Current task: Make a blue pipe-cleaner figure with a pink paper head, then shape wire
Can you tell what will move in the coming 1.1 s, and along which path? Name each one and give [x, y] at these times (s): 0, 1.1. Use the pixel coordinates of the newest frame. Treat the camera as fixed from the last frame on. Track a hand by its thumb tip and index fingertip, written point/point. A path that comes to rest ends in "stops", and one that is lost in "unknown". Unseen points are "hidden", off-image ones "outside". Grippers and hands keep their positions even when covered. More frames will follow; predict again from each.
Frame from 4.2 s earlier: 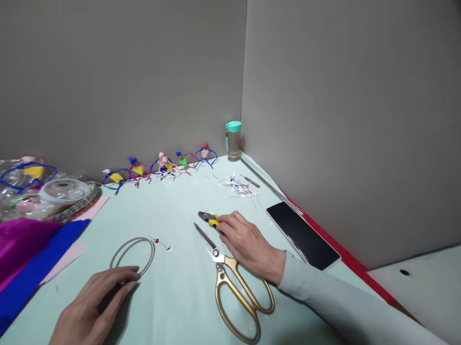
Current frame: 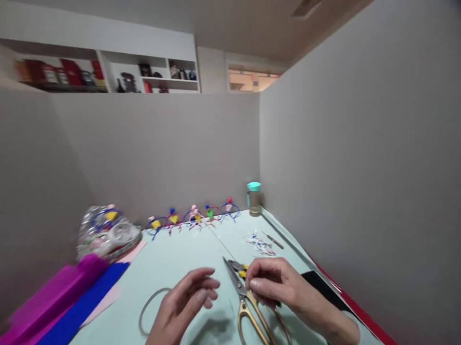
left hand: [199, 279]/[210, 270] [147, 318]/[148, 322]
right hand: [248, 281]/[249, 288] [193, 337]/[189, 339]

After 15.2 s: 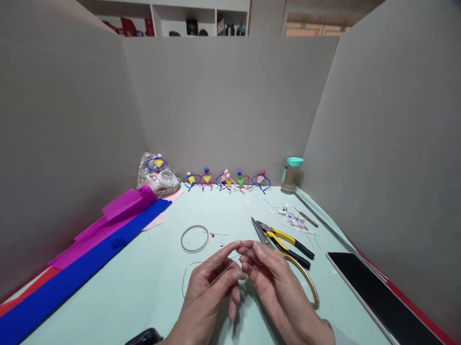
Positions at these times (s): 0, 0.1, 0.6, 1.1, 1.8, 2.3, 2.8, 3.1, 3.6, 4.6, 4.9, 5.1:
thin piece of silver wire: [198, 265] [191, 258] [183, 246] [201, 240] [211, 238] [215, 246] [210, 238] [209, 236] [217, 253] [217, 246] stops
left hand: [246, 263]/[244, 245] [241, 257]/[246, 248] [229, 248]/[233, 253] [224, 248]/[223, 259] [229, 254]/[229, 269] [224, 256]/[226, 268] [222, 251]/[222, 263] [225, 251]/[223, 259] [228, 253]/[224, 260] [228, 259]/[228, 284] [226, 260]/[224, 287] [228, 260]/[226, 288]
right hand: [255, 240]/[247, 245] [254, 241]/[246, 246] [248, 252]/[238, 252] [233, 272]/[226, 269] [227, 278]/[221, 292] [217, 306]/[214, 300] [226, 289]/[219, 310] [227, 286]/[220, 306] [226, 284]/[225, 305] [215, 312]/[214, 322] [220, 310]/[210, 322] [219, 313]/[215, 325]

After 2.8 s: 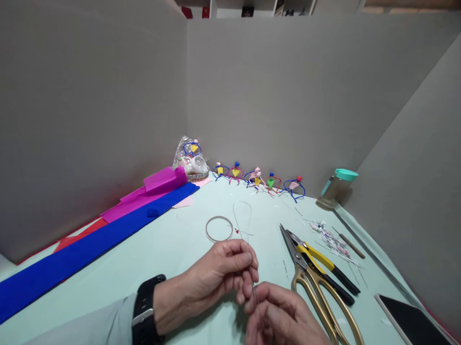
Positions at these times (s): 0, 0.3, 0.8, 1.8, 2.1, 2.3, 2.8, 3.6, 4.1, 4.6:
thin piece of silver wire: [245, 233] [245, 230] [251, 250] [248, 242] [247, 240] [250, 243] [271, 261] [281, 275] [287, 277] [285, 280]
left hand: [261, 251]/[254, 263] [263, 252]/[257, 259] [266, 255]/[258, 260] [261, 261]/[257, 287] [256, 260]/[250, 288] [259, 261]/[252, 289] [278, 293]/[267, 319] [277, 324]/[270, 335] [281, 323]/[271, 333] [275, 330]/[264, 337]
right hand: [262, 293]/[245, 310] [261, 290]/[249, 307] [262, 288]/[255, 309] [239, 310]/[235, 319] [242, 309]/[231, 317] [240, 311]/[235, 321] [284, 258]/[277, 265] [285, 292]/[279, 275] [281, 284]/[285, 283] [285, 287]/[285, 271]

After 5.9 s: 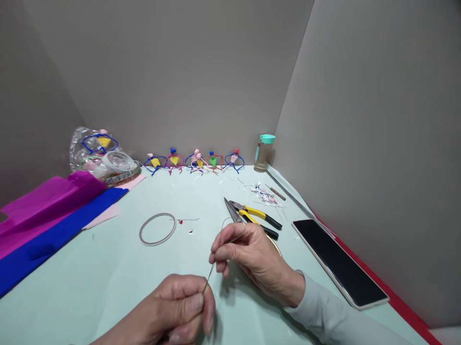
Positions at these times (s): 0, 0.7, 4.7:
thin piece of silver wire: [214, 263] [213, 261] [226, 261]
right hand: [209, 256]/[215, 253] [213, 251]/[217, 246] [222, 242]/[223, 253]

